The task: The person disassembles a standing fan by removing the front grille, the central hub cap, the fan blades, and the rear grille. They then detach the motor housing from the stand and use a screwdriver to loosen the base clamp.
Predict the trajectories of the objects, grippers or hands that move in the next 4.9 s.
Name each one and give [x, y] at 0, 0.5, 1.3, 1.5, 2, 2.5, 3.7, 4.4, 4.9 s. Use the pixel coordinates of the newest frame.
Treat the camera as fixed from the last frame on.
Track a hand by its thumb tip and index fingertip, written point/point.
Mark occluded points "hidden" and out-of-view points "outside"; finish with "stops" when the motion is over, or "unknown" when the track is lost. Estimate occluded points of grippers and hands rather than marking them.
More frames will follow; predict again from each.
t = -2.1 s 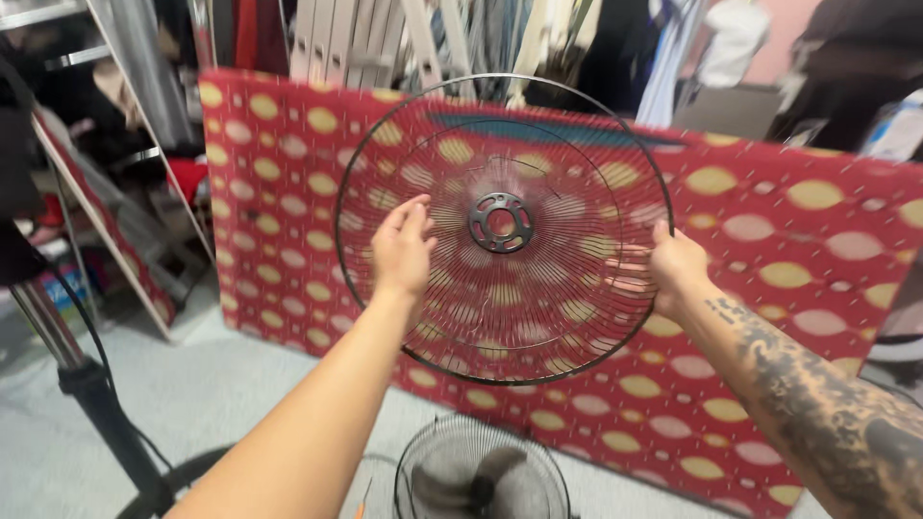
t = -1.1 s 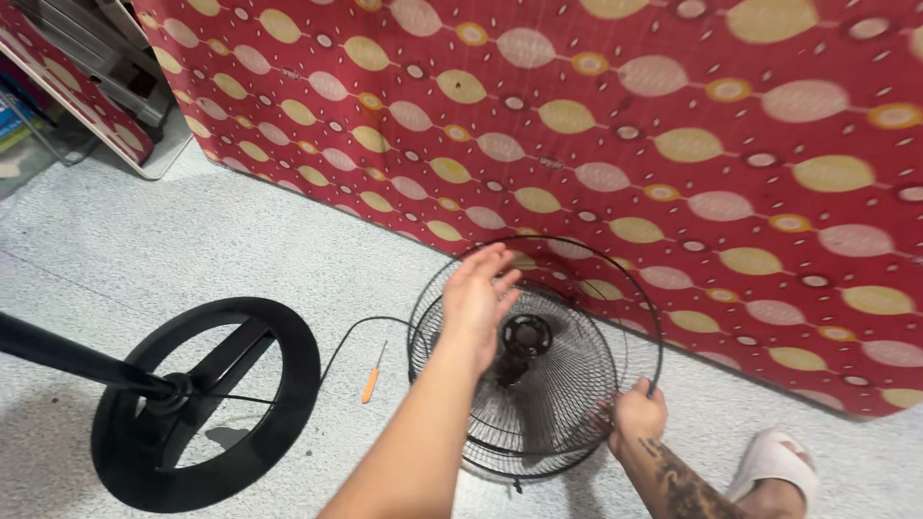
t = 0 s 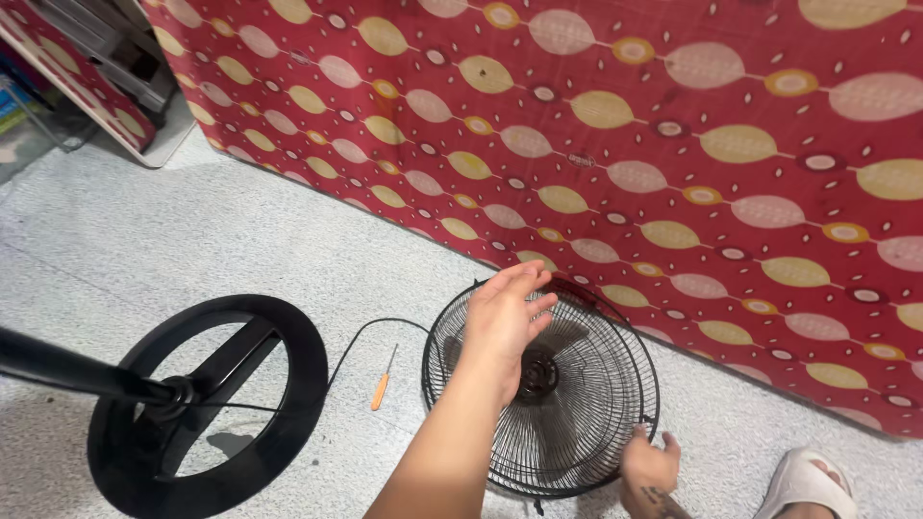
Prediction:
left hand: [528, 271]/[540, 265] [467, 265]/[494, 255] unknown
right hand: [636, 424]/[662, 435] [601, 316]/[590, 294] unknown

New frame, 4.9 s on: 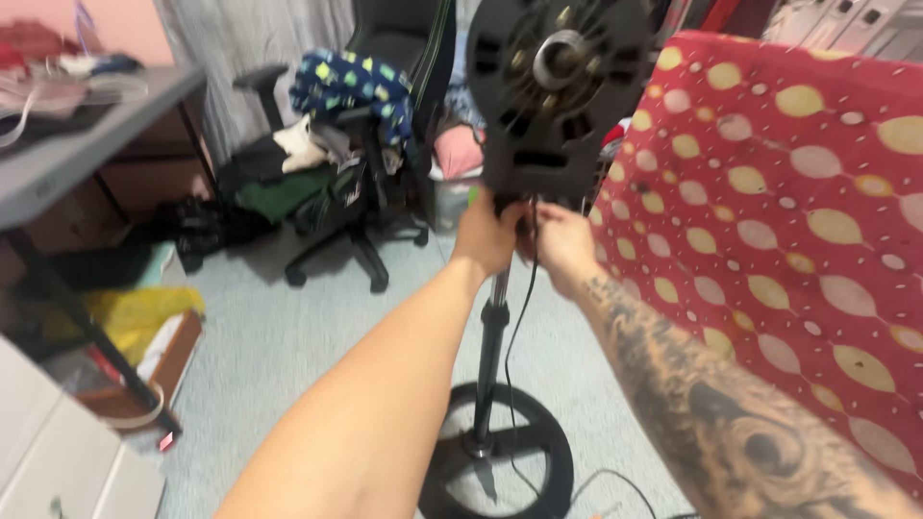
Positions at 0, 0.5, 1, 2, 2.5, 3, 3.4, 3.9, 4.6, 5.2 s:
black fan motor housing with power cord: [555, 79] [552, 86] [534, 79] [521, 70] [537, 55] [540, 67] [537, 72] [539, 74] [548, 73] [554, 75]
left hand: [523, 203]/[508, 193] [534, 205]/[515, 162] [529, 208]/[516, 169] [518, 210]/[507, 180] [516, 219]/[509, 203] [515, 229]/[508, 226] [515, 230]/[506, 231] stops
right hand: [538, 214]/[523, 206] [549, 208]/[533, 228] [542, 212]/[524, 230] [536, 224]/[526, 223] [533, 221]/[522, 235] [533, 241]/[527, 227] [527, 228]/[525, 241] [538, 242]/[532, 233] [534, 246]/[528, 238] [537, 234]/[528, 243]

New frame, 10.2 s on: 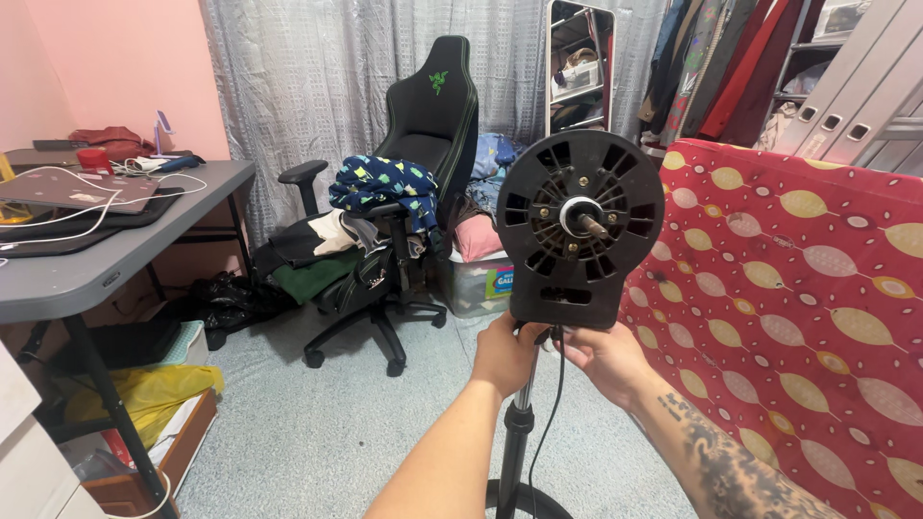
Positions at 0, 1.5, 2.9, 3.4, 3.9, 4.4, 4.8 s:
black fan motor housing with power cord: [578, 226] [546, 247] [589, 221] [584, 216] [595, 222] [586, 216] [576, 208]
left hand: [546, 317]/[538, 316] [526, 322]/[535, 315] [560, 344]/[540, 347] [557, 343]/[538, 347] [547, 335]/[537, 353] stops
right hand: [570, 332]/[564, 315] [503, 334]/[507, 326] [512, 327]/[513, 324] [514, 319]/[517, 321] [512, 320]/[518, 326] [504, 320]/[515, 319] [501, 325]/[513, 319]

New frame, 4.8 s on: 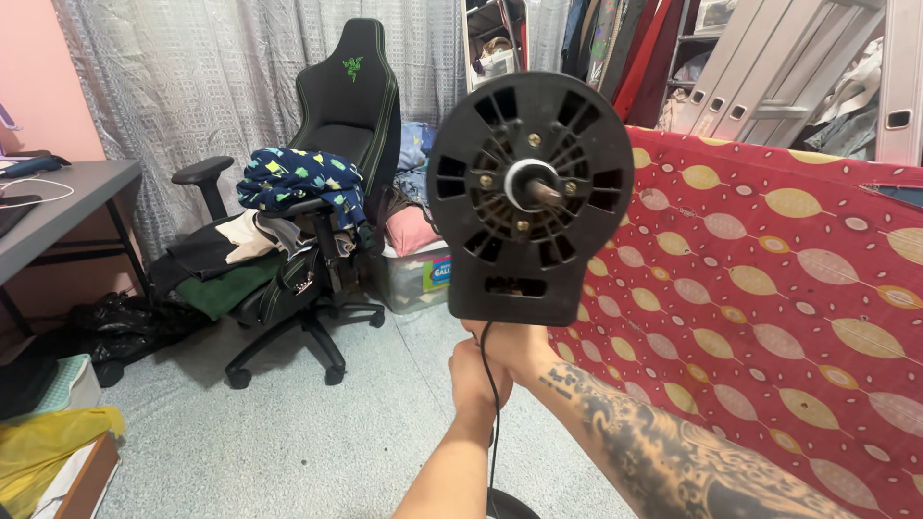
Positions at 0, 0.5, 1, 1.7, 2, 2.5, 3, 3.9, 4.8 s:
black fan motor housing with power cord: [528, 196] [549, 156] [569, 181] [607, 206] [649, 82] [557, 128] [554, 148] [632, 136] [577, 130]
left hand: [506, 337]/[499, 356] [507, 353]/[506, 360] [507, 362]/[465, 314] [641, 305]/[620, 247] [656, 230]/[616, 197] [590, 245]/[530, 234] [596, 238]/[529, 241] [700, 220]/[666, 228] [641, 232]/[637, 252]
right hand: [459, 331]/[472, 322] [488, 273]/[506, 256] [552, 260]/[536, 263] [557, 349]/[546, 335] [637, 312]/[603, 338] [747, 346]/[739, 363] [806, 168]/[779, 171] [693, 162]/[692, 179] [768, 316]/[735, 331]

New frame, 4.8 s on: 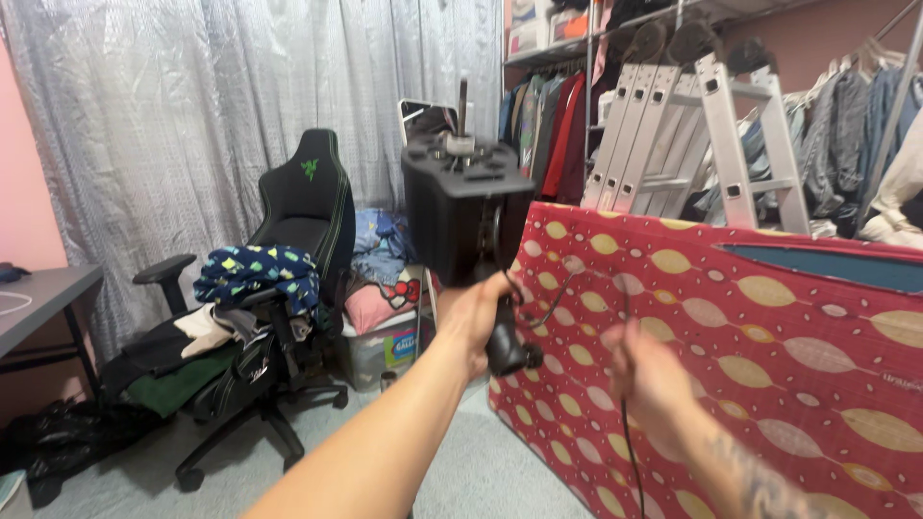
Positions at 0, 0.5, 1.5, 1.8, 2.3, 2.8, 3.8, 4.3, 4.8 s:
black fan motor housing with power cord: [464, 213] [455, 215] [422, 227] [446, 242] [482, 243] [501, 242] [668, 194] [651, 297] [665, 364]
left hand: [517, 282]/[519, 296] [511, 284]/[514, 294] [482, 283]/[482, 298] [498, 308]/[504, 318] [527, 317]/[536, 327] [544, 311]/[536, 310] [571, 412]/[536, 358] [547, 324]/[560, 342] [593, 385]/[587, 389]
right hand: [634, 336]/[614, 350] [510, 273]/[507, 285] [661, 380]/[646, 391] [616, 228]/[602, 234] [578, 240]/[569, 240] [541, 299]/[521, 299] [614, 258]/[601, 263] [637, 358]/[601, 357] [641, 425]/[621, 422]

